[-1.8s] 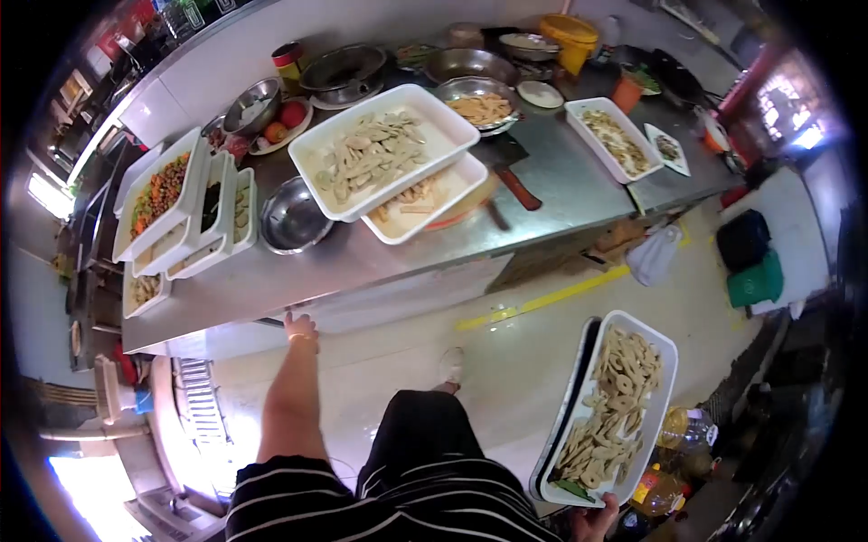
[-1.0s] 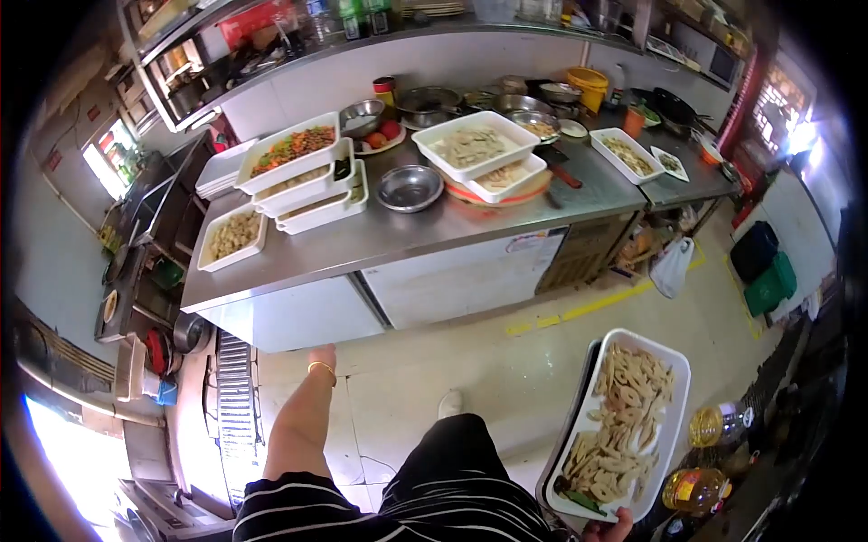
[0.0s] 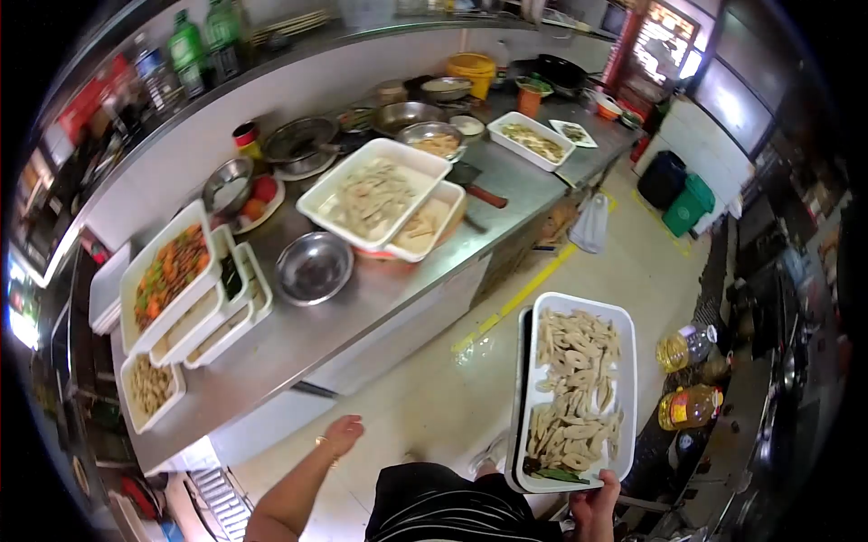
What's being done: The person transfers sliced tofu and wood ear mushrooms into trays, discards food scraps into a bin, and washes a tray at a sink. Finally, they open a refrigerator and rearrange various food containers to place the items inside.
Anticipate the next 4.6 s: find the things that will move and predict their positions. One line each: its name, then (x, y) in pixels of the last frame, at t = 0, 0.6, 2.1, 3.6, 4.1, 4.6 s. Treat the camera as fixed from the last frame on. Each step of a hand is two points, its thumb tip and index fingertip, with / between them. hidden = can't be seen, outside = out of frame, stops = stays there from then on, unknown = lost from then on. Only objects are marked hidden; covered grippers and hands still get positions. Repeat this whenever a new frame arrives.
white tray of sliced tofu strips with green pepper: (578, 393) (605, 292) (512, 162) stops
metal tray of wood ear mushrooms: (522, 393) (556, 320) (550, 195) hidden hidden hidden
white plastic food tray: (532, 140) (532, 140) (542, 141) (684, 177) (699, 161) (686, 155)
left hand: (364, 429)/(360, 419) (591, 308)/(577, 298) (574, 156)/(559, 150) (677, 144)/(673, 147) (674, 135)/(671, 136) (676, 189)/(675, 190)
right hand: (602, 469)/(592, 456) (653, 332)/(647, 331) (575, 142)/(571, 147) (706, 183)/(702, 185) (709, 160)/(707, 163) (697, 150)/(698, 150)

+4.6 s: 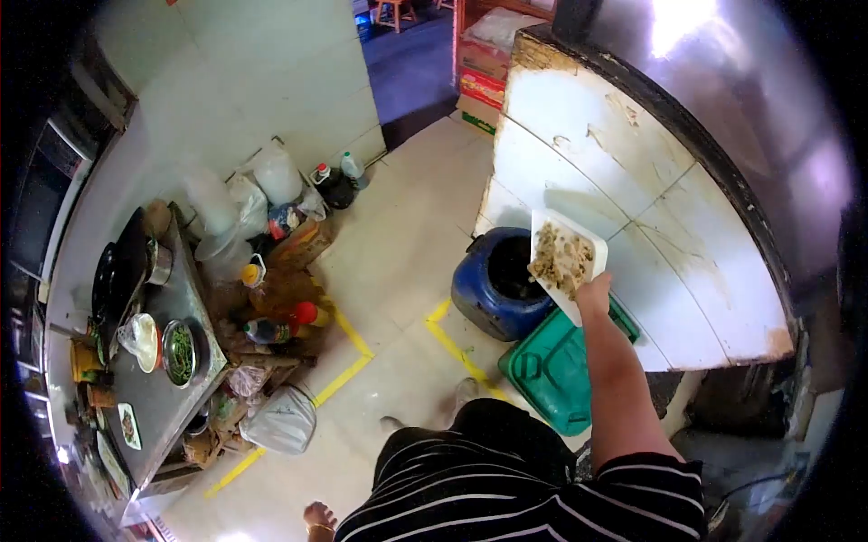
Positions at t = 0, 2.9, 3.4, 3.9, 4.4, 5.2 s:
white plastic food tray: (566, 263) hidden outside hidden hidden hidden

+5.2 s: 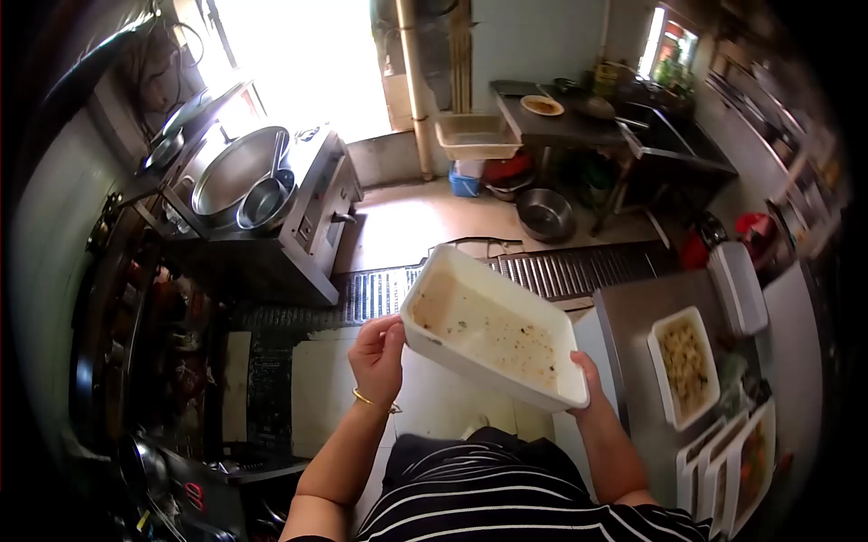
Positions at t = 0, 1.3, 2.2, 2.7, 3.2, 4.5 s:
white plastic food tray: (494, 329) (605, 81) (662, 99) (646, 105) stops
left hand: (398, 330)/(398, 320) (567, 48)/(570, 64) (648, 80)/(644, 90) (643, 95)/(640, 101) stops
right hand: (573, 352)/(547, 348) (641, 112)/(624, 107) (681, 107)/(678, 110) (647, 79)/(651, 79) (652, 80)/(650, 77) (649, 108)/(645, 108)

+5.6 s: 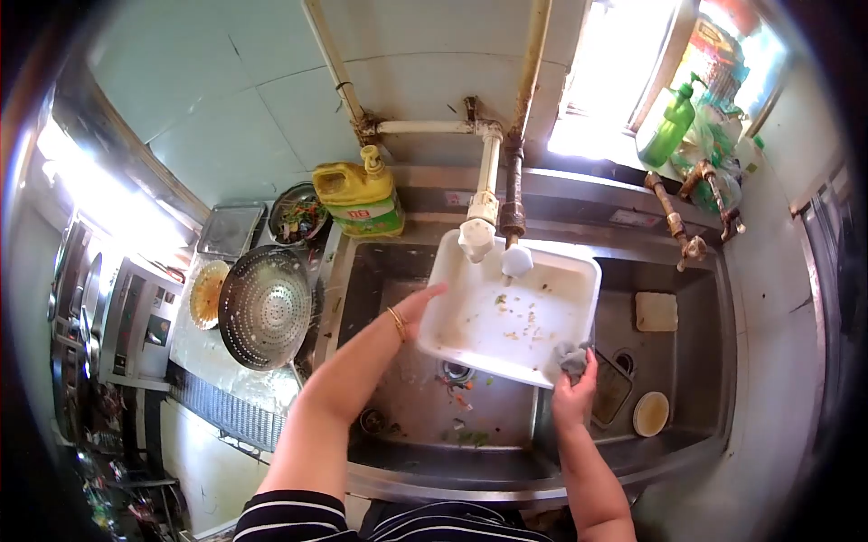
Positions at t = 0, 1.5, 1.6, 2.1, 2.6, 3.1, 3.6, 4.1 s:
white plastic food tray: (510, 308) (410, 319) (419, 324) (407, 320) (431, 318) (454, 336) (408, 326) (437, 434)
gray scrubbing cloth: (572, 359) (458, 339) (472, 340) (493, 358) (486, 376) (562, 278) hidden hidden
left hand: (446, 283)/(464, 298) (378, 349)/(363, 314) (385, 353)/(367, 319) (345, 334)/(351, 316) (399, 373)/(398, 346) (415, 392)/(434, 377) (385, 388)/(380, 358) (391, 501)/(365, 472)
right hand: (565, 372)/(585, 348) (455, 351)/(456, 351) (474, 346)/(472, 342) (500, 377)/(493, 372) (493, 393)/(491, 391) (572, 273)/(561, 260) (465, 265)/(462, 232) (444, 390)/(452, 359)

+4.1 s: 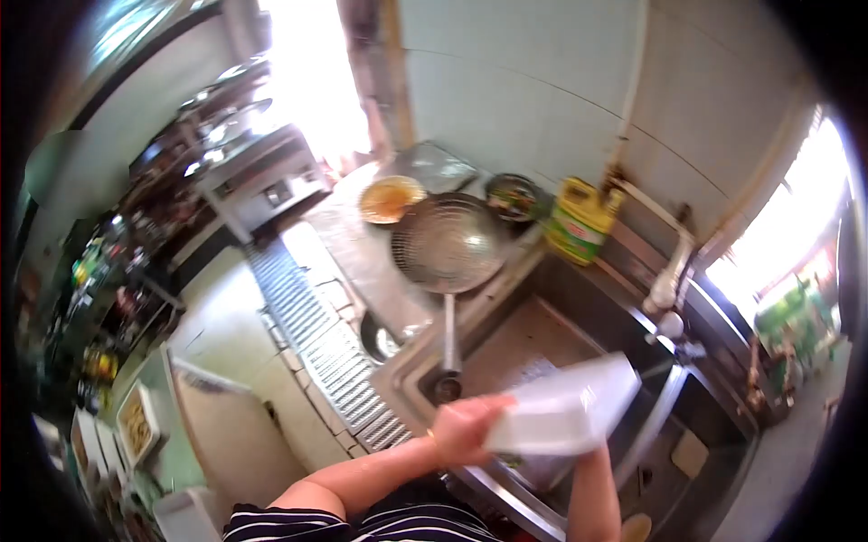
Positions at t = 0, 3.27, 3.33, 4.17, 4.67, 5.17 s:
white plastic food tray: (563, 409) (126, 314) (125, 317) (87, 356) (73, 374) (68, 446)
left hand: (501, 441)/(511, 402) (132, 316)/(137, 322) (132, 321)/(136, 327) unknown
right hand: (575, 386)/(589, 369) (187, 268)/(186, 268) (175, 275)/(174, 276) unknown

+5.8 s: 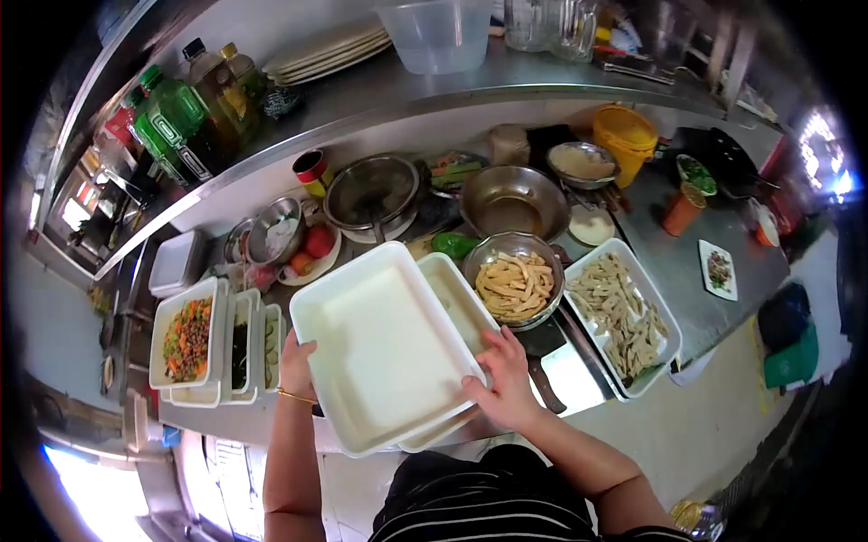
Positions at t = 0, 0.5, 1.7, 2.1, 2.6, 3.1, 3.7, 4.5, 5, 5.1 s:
white tray of sliced tofu strips with green pepper: (620, 313) (620, 313) (620, 313) (620, 311) (620, 311) (611, 320) (644, 307) (677, 277) (703, 267) (703, 267)
metal tray of wood ear mushrooms: (591, 346) (591, 346) (591, 346) (591, 346) (591, 346) (591, 346) (599, 339) (632, 322) (657, 295) (656, 302)
left hand: (315, 348)/(320, 319) (333, 395)/(349, 382) (334, 402)/(343, 385) (320, 407)/(339, 391) (370, 461)/(376, 461) (585, 415)/(584, 406) (604, 385)/(595, 385) (605, 380)/(604, 375) (639, 350)/(637, 353) (637, 354)/(635, 359)
right hand: (470, 380)/(480, 350) (492, 335)/(491, 311) (620, 363)/(631, 348) (611, 386)/(623, 384) (649, 370)/(656, 359) (665, 313)/(666, 304) (681, 301)/(675, 300) (701, 272)/(704, 257) (656, 345)/(653, 343) (657, 346)/(654, 343)

